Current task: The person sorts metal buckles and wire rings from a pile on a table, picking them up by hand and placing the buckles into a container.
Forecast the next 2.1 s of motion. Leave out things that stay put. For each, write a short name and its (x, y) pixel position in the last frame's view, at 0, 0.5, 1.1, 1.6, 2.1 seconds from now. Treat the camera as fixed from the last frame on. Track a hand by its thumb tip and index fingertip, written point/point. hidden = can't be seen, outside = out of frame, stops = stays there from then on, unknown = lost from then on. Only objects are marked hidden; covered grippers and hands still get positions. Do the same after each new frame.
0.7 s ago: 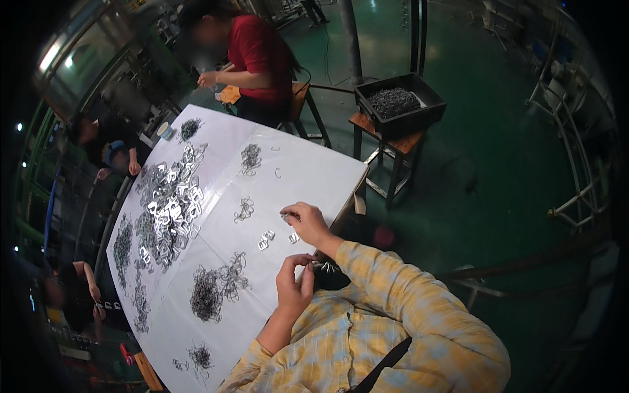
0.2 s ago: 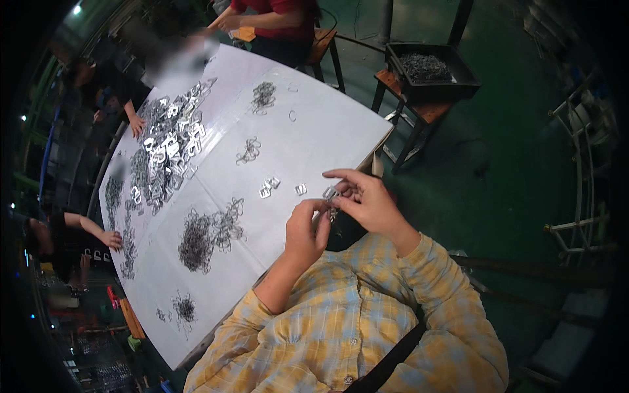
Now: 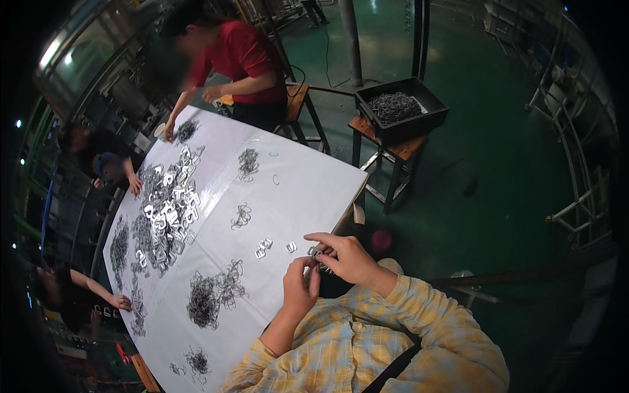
silver metal buckle: (313, 252) (317, 259) (325, 264) (329, 275) (339, 289)
bunch of linked metal buckles and wire rings: (323, 267) hidden hidden hidden (335, 296)
right hand: (320, 256)/(307, 237) (327, 262)/(321, 246) (329, 270)/(322, 255) (334, 279)/(326, 265) (347, 291)/(340, 277)

